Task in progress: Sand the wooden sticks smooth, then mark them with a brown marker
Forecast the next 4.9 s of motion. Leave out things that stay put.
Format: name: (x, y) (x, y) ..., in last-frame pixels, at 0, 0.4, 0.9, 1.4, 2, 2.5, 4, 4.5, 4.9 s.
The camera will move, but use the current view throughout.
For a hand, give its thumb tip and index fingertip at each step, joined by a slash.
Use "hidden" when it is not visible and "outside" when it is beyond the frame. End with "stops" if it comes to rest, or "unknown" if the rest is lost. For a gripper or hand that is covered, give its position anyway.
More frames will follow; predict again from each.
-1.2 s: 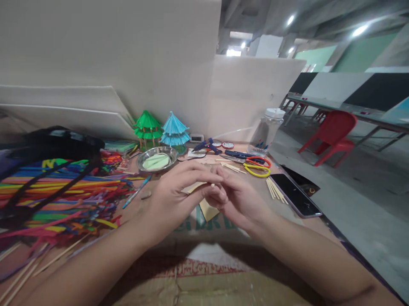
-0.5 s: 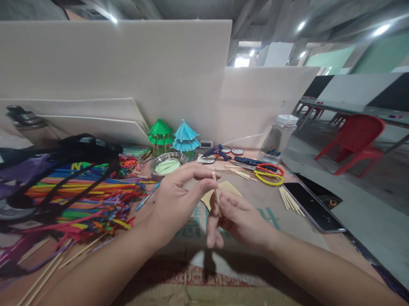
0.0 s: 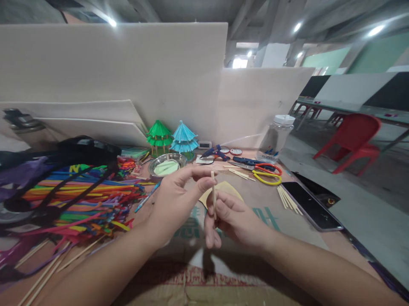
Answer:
wooden stick: (214, 194) (213, 190) (221, 191) (223, 182) (229, 202) (234, 203) (236, 188) (213, 180) (211, 187)
left hand: (214, 178)/(214, 175) (213, 176)/(215, 182) (225, 186)/(234, 185) (217, 176)/(215, 183) (219, 221)/(218, 212) (218, 223)/(217, 212) (220, 209)/(220, 203) (212, 182)/(216, 182) (216, 176)/(214, 180)
right hand: (216, 200)/(211, 215) (210, 198)/(213, 203) (209, 210)/(204, 194) (227, 194)/(226, 188) (224, 201)/(226, 211) (227, 203)/(229, 211) (233, 175)/(233, 188) (220, 174)/(212, 180) (206, 196)/(209, 204)

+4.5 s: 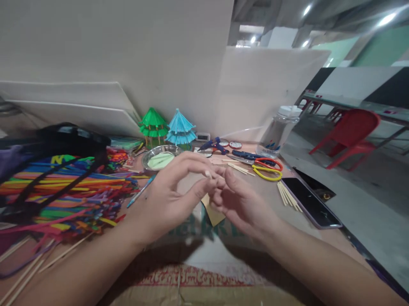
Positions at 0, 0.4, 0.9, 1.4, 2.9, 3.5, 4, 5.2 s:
wooden stick: (214, 178) (212, 185) (210, 181) (206, 183) (188, 158) (188, 158) (190, 157) (187, 155)
scissors with yellow and red handles: (261, 167) (261, 167) (261, 167) (260, 166) (232, 188) (232, 188) (231, 186) (238, 187)
left hand: (213, 181)/(217, 181) (217, 174)/(214, 177) (213, 171)/(213, 175) (212, 172)/(212, 176) (189, 160)/(192, 161) (187, 161)/(192, 163) (191, 155)/(192, 160) (188, 159)/(191, 157)
right hand: (222, 171)/(213, 177) (206, 197)/(208, 205) (211, 186)/(209, 192) (253, 165)/(250, 159) (222, 205)/(212, 185) (221, 201)/(213, 185) (214, 193)/(216, 185) (223, 209)/(216, 181)

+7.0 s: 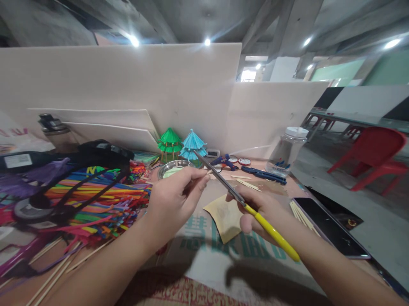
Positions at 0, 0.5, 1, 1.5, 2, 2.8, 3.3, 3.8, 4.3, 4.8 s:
wooden stick: (205, 174) (204, 173) (205, 174) (204, 172) (204, 188) (205, 195) (238, 207) (241, 216) (242, 219) (244, 220)
scissors with yellow and red handles: (245, 205) (247, 205) (248, 205) (245, 203) (254, 195) (271, 186) stops
left hand: (205, 180)/(207, 179) (205, 178)/(206, 176) (201, 179)/(205, 179) (205, 173)/(206, 175) (213, 172)/(209, 176) (216, 179)/(220, 169) (232, 191)/(225, 191) (227, 234)/(226, 225) (228, 237)/(226, 225) (227, 237)/(226, 226)
right hand: (225, 215)/(229, 208) (231, 233)/(221, 196) (229, 234)/(225, 201) (223, 216)/(227, 203) (247, 212)/(231, 188) (262, 187)/(260, 179) (248, 182)/(248, 165) (235, 217)/(235, 224) (236, 222)/(234, 229) (238, 222)/(237, 230)

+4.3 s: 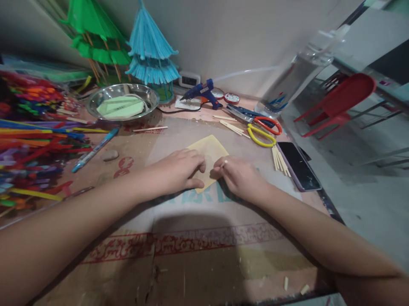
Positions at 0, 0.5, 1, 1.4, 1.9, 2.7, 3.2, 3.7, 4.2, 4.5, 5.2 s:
wooden stick: (222, 167) (224, 168) (248, 133) hidden hidden (236, 122) hidden hidden hidden hidden hidden
wooden stick: (150, 129) (150, 129) (150, 129) (150, 129) (150, 129) (150, 129) (153, 129) (230, 157) (233, 180) (222, 176) (215, 166)
left hand: (202, 185)/(201, 173) (201, 185)/(201, 173) (208, 157)/(214, 142) unknown
right hand: (214, 170)/(211, 177) (217, 170)/(214, 177) (242, 130)/(238, 142) unknown

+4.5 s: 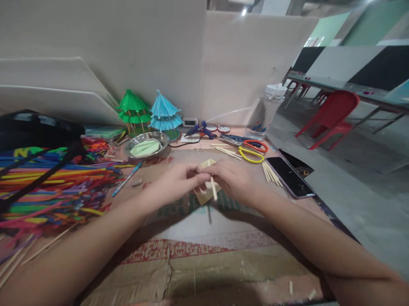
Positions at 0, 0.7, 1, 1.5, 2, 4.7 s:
wooden stick: (213, 185) (212, 182) (222, 164) (218, 172) (209, 186) (196, 173)
left hand: (210, 176)/(203, 184) (203, 199)/(206, 180) (202, 199)/(207, 175) (201, 200)/(206, 176) (202, 200)/(207, 178) (209, 209)/(209, 203)
right hand: (212, 175)/(202, 171) (208, 186)/(210, 191) (218, 164)/(222, 171) (214, 173)/(218, 182) (204, 185)/(206, 192) (195, 176)/(195, 180)

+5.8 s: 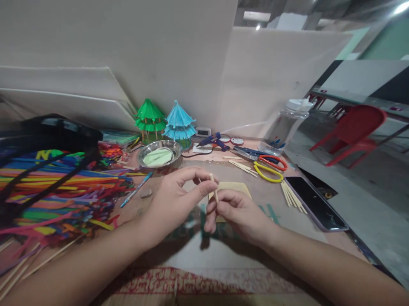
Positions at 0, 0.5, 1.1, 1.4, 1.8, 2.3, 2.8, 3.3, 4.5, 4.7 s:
wooden stick: (215, 190) (215, 194) (238, 169) (227, 178) (216, 186) (225, 179) (237, 169) (250, 192) (258, 176) (258, 178)
yellow sandpaper sheet: (229, 199) (229, 199) (231, 202) (228, 209) (227, 212) (227, 211) (228, 206) (233, 209) (240, 192) (240, 192)
left hand: (215, 181)/(214, 184) (212, 177)/(214, 175) (219, 219)/(219, 199) (220, 221)/(216, 206) (215, 221)/(216, 205) (218, 222)/(218, 206) (218, 219)/(219, 204) (226, 220)/(229, 203) outside outside
right hand: (217, 204)/(209, 212) (211, 205)/(209, 205) (235, 161)/(235, 171) (220, 179)/(220, 185) (211, 187)/(213, 192) (219, 183)/(219, 186) (230, 172)/(231, 176) (245, 189)/(242, 195) (256, 175)/(251, 179) (257, 176)/(253, 182)

